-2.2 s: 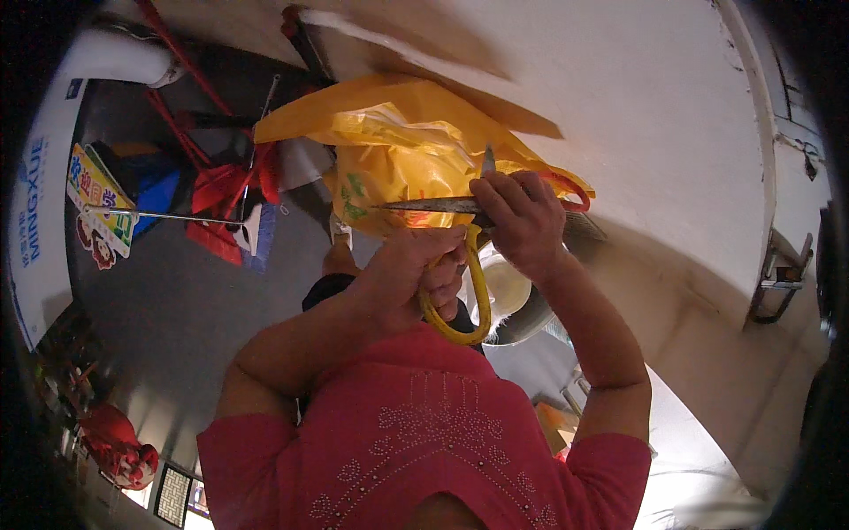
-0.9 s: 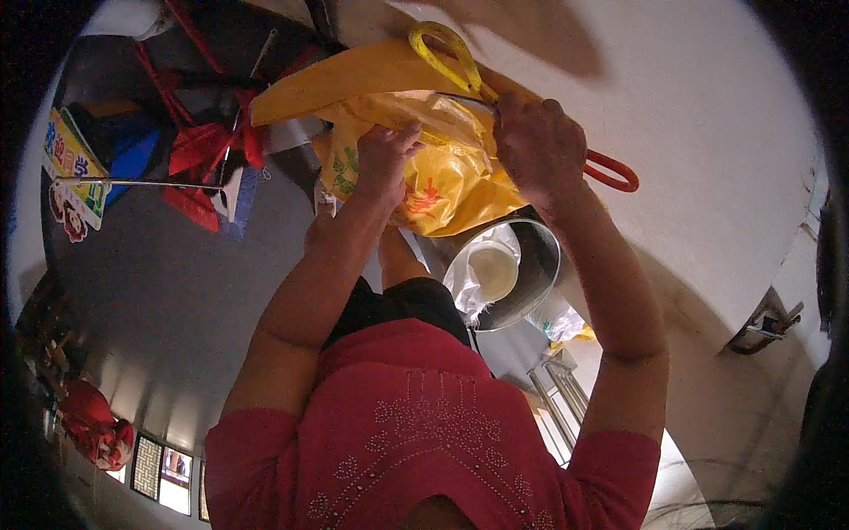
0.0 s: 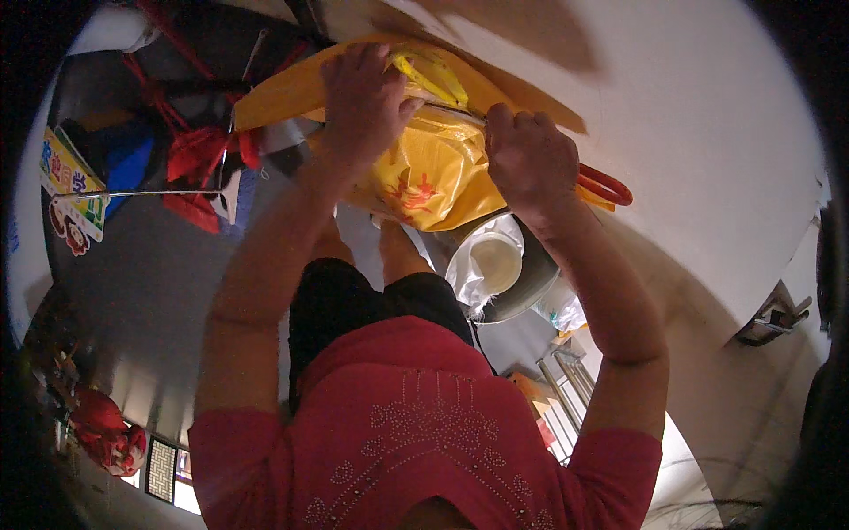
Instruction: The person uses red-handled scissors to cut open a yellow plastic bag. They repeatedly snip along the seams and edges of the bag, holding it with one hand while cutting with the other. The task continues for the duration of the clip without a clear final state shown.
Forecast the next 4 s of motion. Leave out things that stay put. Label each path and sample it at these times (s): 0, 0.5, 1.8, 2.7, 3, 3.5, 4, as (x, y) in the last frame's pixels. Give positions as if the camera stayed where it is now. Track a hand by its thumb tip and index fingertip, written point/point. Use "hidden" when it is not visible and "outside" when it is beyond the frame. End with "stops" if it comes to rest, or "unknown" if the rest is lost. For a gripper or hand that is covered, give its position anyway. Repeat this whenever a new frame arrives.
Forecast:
scissors with red and yellow handles: (491, 122) (503, 116) (478, 100) (481, 116) (472, 110) (470, 116) (474, 126)
left hand: (416, 93)/(404, 71) (419, 80)/(423, 68) (414, 108)/(413, 119) (404, 110)/(396, 106) (407, 119)/(397, 113) (410, 122)/(397, 123) (422, 120)/(408, 120)
right hand: (500, 142)/(504, 128) (512, 133)/(516, 120) (491, 112)/(493, 99) (491, 132)/(492, 114) (484, 126)/(485, 112) (483, 132)/(487, 117) (475, 137)/(482, 129)

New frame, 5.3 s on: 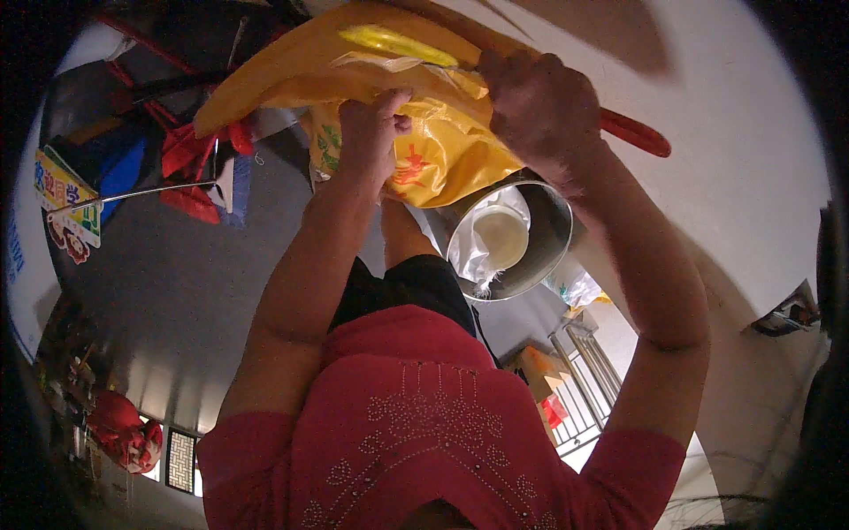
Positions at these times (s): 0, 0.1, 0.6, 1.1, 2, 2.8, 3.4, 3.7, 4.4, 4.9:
scissors with red and yellow handles: (486, 70) (498, 62) (502, 95) (496, 91) (461, 96) (493, 107) (471, 107) (493, 119) (561, 138) (524, 103)
left hand: (409, 91)/(392, 80) (401, 96)/(381, 84) (402, 102)/(390, 90) (405, 105)/(389, 87) (409, 100)/(395, 86) (408, 109)/(397, 89) (411, 106)/(402, 105) (407, 104)/(404, 105) (388, 120)/(388, 115) (401, 96)/(395, 79)
right hand: (501, 89)/(503, 73) (515, 83)/(516, 66) (509, 126)/(512, 103) (508, 116)/(510, 97) (471, 114)/(473, 107) (507, 128)/(514, 115) (483, 133)/(485, 117) (499, 140)/(506, 127) (557, 150)/(570, 145) (519, 115)/(531, 105)

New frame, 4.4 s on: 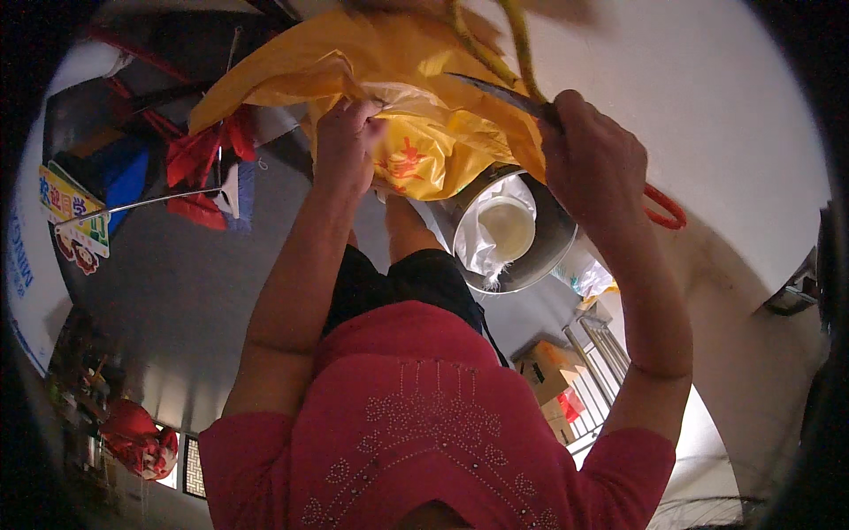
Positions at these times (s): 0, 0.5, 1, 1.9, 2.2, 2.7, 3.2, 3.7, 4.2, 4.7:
scissors with red and yellow handles: (549, 115) (509, 84) (421, 38) (405, 33) (499, 70) (446, 211) (384, 198) (368, 171) (390, 217) (398, 236)
yellow plastic bag: (414, 103) (409, 105) (398, 108) (392, 105) (390, 102) (415, 99) (416, 106) (416, 102) (427, 98) (431, 97)
left hand: (379, 113)/(379, 109) (391, 89)/(384, 74) (379, 88)/(375, 73) (399, 90)/(396, 82) (362, 94)/(333, 93) (407, 71)/(398, 65) (406, 72)/(390, 71) (417, 68)/(393, 58) (378, 85)/(412, 61) (415, 9)/(413, 12)
right hand: (545, 127)/(559, 122) (504, 95)/(516, 85) (405, 77)/(427, 42) (404, 46)/(404, 25) (491, 88)/(511, 75) (428, 217)/(418, 225) (367, 197)/(363, 204) (347, 170)/(349, 164) (368, 222)/(370, 210) (374, 278)/(384, 226)

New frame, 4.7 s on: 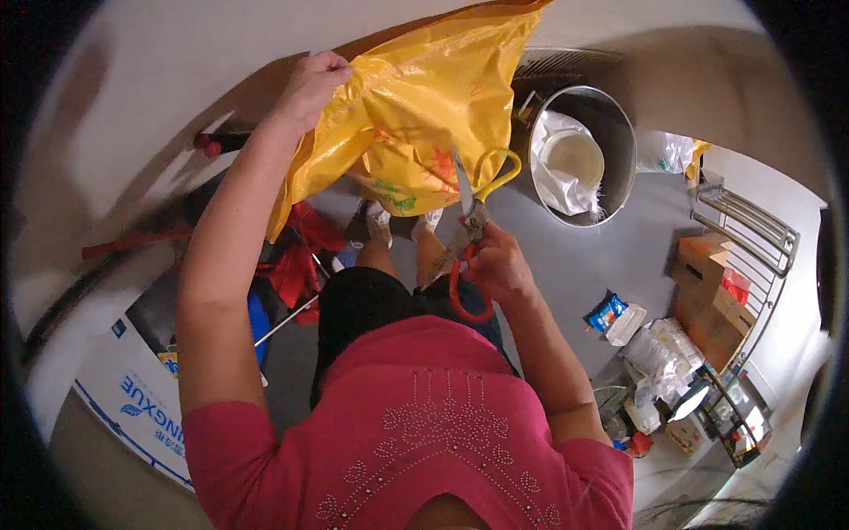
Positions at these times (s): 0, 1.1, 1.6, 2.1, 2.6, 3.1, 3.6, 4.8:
scissors with red and yellow handles: (474, 221) (484, 206) (459, 200) (441, 164) (430, 152) (427, 151) (402, 156) (429, 152)
yellow plastic bag: (418, 113) (406, 113) (406, 113) (422, 101) (419, 97) (417, 97) (427, 95) (418, 96)
left hand: (349, 70)/(351, 72) (465, 234)/(458, 202) (423, 265)/(429, 230) (349, 83)/(350, 84) (345, 90)/(346, 89) (345, 90)/(344, 87) (349, 93)/(351, 89) (341, 91)/(343, 89)
right hand: (477, 263)/(460, 222) (489, 263)/(477, 256) (446, 250)/(440, 198) (442, 187)/(455, 154) (433, 172)/(442, 142) (431, 170)/(439, 142) (391, 180)/(409, 149) (436, 173)/(441, 142)

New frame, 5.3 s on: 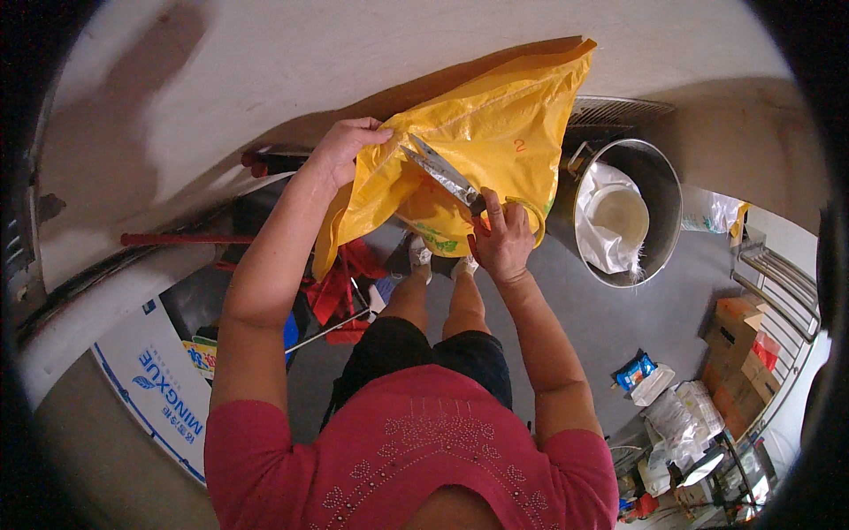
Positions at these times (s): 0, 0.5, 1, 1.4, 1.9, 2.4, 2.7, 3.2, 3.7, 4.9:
scissors with red and yellow handles: (475, 201) (465, 196) (473, 207) (474, 202) (452, 206) (491, 155) (480, 221) (469, 210) (463, 210) (460, 192)
right hand: (482, 221)/(487, 190) (468, 217)/(476, 186) (480, 227)/(484, 198) (484, 225)/(487, 194) (446, 232)/(462, 196) (478, 184)/(499, 153) (483, 240)/(492, 214) (469, 230)/(480, 201) (463, 228)/(474, 201) (456, 213)/(471, 184)

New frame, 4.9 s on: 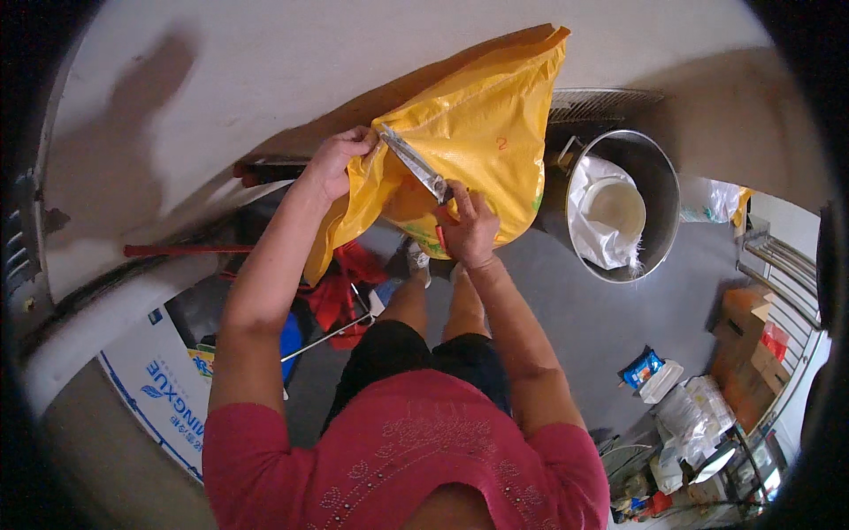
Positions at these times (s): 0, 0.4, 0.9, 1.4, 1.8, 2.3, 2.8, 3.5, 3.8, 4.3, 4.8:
scissors with red and yellow handles: (442, 191) (483, 194) (462, 172) (471, 148) (484, 152) (473, 150) (476, 152) (476, 159) (479, 163) (460, 166) (462, 163)
yellow plastic bag: (451, 146) (443, 151) (440, 153) (424, 154) (434, 153) (437, 153) (439, 151) (440, 160) (445, 156) stops
left hand: (371, 141)/(379, 133) (369, 135)/(375, 131) (388, 185)/(388, 177) (406, 180)/(400, 176) (428, 182)/(420, 179) (405, 152)/(401, 153) (413, 160)/(408, 154) (417, 178)/(419, 169) (408, 166)/(406, 152) (413, 166)/(407, 163) (413, 166)/(405, 166)
right hand: (439, 212)/(451, 183) (457, 217)/(473, 187) (420, 177)/(444, 168) (440, 173)/(447, 157) (457, 178)/(458, 155) (441, 166)/(443, 159) (442, 173)/(457, 150) (443, 186)/(458, 157) (449, 185)/(462, 159) (429, 187)/(437, 171) (424, 182)/(435, 157)

